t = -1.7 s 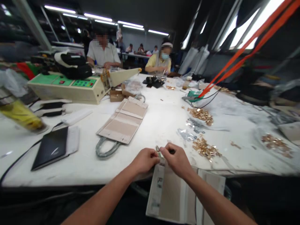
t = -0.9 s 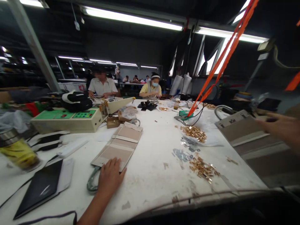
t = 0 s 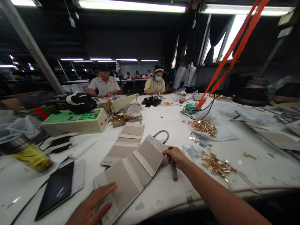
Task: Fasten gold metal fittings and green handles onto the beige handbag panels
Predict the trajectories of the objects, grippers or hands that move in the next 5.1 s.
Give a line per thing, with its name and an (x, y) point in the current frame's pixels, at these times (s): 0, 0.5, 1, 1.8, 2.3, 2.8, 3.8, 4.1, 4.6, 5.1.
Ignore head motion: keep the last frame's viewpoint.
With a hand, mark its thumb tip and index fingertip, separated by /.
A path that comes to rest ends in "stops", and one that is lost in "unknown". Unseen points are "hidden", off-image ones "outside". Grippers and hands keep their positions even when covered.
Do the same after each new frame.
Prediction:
beige handbag panel with green handles: (131, 173) (138, 198) (142, 205) outside outside (140, 214) (139, 224) outside stops
metal rod pressing tool: (173, 167) (188, 196) outside outside hidden hidden hidden hidden hidden hidden
small silver backing plate: hidden hidden hidden hidden hidden hidden (188, 150) (174, 180) (172, 185) (173, 186)
left hand: (109, 201)/(116, 185) (165, 146)/(165, 156) (177, 166)/(175, 158) (181, 181)/(182, 173) (172, 189)/(172, 179) (170, 195)/(170, 180) (173, 201)/(171, 185) (174, 202)/(171, 186) (174, 202)/(171, 185) (171, 191)/(173, 186)
right hand: (163, 152)/(163, 150) (178, 196)/(174, 187) (184, 223)/(183, 222) outside (177, 186)/(178, 190) (176, 184)/(176, 188) (192, 150)/(191, 151) (178, 179)/(176, 181) (176, 185)/(176, 188) (176, 182)/(176, 185)

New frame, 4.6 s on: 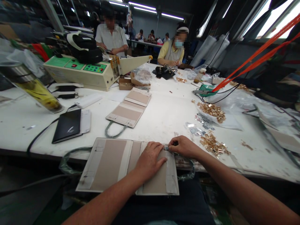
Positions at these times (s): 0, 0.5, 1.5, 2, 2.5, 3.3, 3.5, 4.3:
left hand: (165, 159)/(166, 147) (165, 151)/(167, 148) (165, 150)/(167, 146) stops

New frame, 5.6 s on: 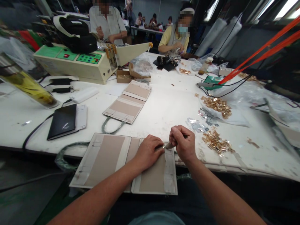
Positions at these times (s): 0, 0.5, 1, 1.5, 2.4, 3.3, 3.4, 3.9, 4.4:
beige handbag panel with green handles: (130, 163) (129, 165) (129, 163) (129, 165) (131, 153) (131, 161) stops
metal rod pressing tool: (172, 142) (160, 136) (167, 142) (172, 142) hidden hidden hidden (212, 153) (190, 181)
small silver backing plate: hidden hidden hidden hidden hidden hidden hidden (193, 135) (168, 162)
left hand: (164, 150)/(166, 147) (161, 157)/(165, 148) (163, 157)/(164, 147) (165, 167)/(166, 151) (152, 167)/(167, 164) (159, 188)/(170, 169) stops
right hand: (172, 128)/(173, 139) (148, 129)/(157, 141) (166, 130)/(171, 143) (166, 130)/(170, 141) (211, 124)/(210, 122) (213, 123)/(215, 122) (214, 122)/(216, 121) (194, 137)/(193, 136) (170, 163)/(170, 161)

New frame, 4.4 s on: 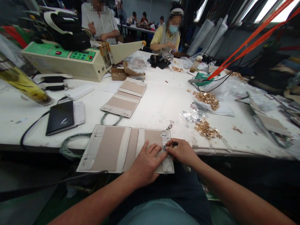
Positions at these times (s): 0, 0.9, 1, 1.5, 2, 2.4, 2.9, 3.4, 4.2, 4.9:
beige handbag panel with green handles: (131, 149) (131, 149) (131, 149) (131, 149) (130, 149) (130, 149) (131, 151) (128, 149) outside (188, 163)
metal rod pressing tool: (184, 161) (183, 140) (178, 141) (167, 139) (159, 138) (162, 141) (166, 146) (214, 180) hidden hidden
left hand: (157, 170)/(167, 153) (158, 171)/(167, 152) (158, 172)/(167, 152) (158, 171)/(166, 153) (159, 172)/(166, 153) (159, 171)/(166, 154) (158, 172)/(165, 154) (153, 158)/(163, 145) unknown
right hand: (167, 148)/(166, 147) (192, 121)/(193, 134) (192, 123)/(192, 135) (160, 125)/(164, 140) (148, 127)/(157, 140) (140, 136)/(151, 143) (171, 128)/(174, 144) (221, 163)/(217, 184) outside/(291, 129) (160, 134)/(158, 124)

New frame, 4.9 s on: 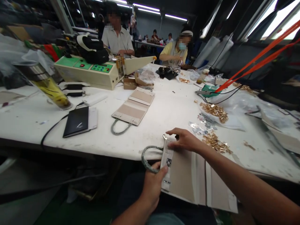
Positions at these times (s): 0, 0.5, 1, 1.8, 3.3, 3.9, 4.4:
beige handbag panel with green handles: (198, 178) (200, 172) (199, 173) (201, 177) (196, 173) (195, 173) (193, 175)
metal rod pressing tool: hidden (177, 155) (170, 151) (185, 154) hidden hidden hidden
small silver backing plate: hidden hidden hidden hidden hidden (186, 134) (167, 146)
left hand: (169, 165)/(169, 163) (169, 162)/(168, 163) (170, 162)/(168, 164) (170, 165)/(168, 166) (164, 154)/(168, 144) (166, 156)/(167, 144) (167, 156)/(167, 143)
right hand: (168, 144)/(166, 133) (190, 137)/(190, 151) (159, 138)/(166, 153) (178, 144)/(180, 158) (175, 145)/(174, 147) (187, 137)/(185, 137) (170, 146)/(168, 148)

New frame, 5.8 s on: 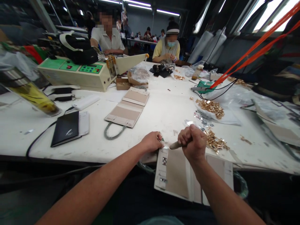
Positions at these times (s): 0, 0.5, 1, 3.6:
beige handbag panel with green handles: (195, 177) (194, 174) (195, 175) outside
beige handbag panel with green handles: (128, 107) (128, 107) (128, 107) (162, 120)
metal rod pressing tool: (179, 144) (170, 144) (165, 144) hidden
right hand: (191, 125)/(189, 139) (169, 125)/(172, 140) (162, 127)/(167, 143) (187, 142)/(184, 125)

